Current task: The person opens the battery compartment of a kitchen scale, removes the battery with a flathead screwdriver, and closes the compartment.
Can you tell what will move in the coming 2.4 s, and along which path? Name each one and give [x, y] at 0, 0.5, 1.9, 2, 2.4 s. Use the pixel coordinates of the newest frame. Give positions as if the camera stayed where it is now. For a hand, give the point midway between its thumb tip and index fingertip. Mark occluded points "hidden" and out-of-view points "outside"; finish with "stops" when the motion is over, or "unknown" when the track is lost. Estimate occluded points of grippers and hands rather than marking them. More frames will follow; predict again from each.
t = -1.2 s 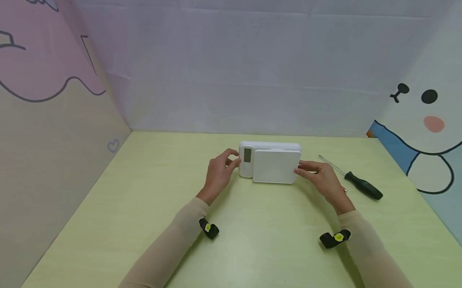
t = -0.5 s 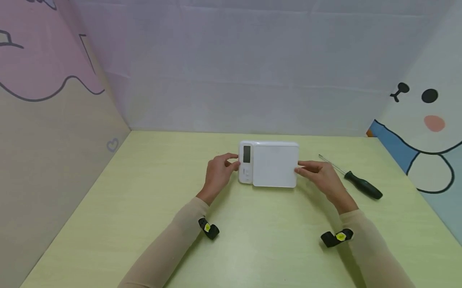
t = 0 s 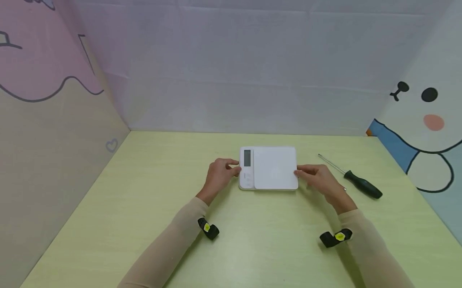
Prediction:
left hand: [239, 166] [239, 170] [238, 176] [238, 176] [237, 164]
right hand: [294, 169] [293, 172] [290, 178] [291, 178] [297, 191]

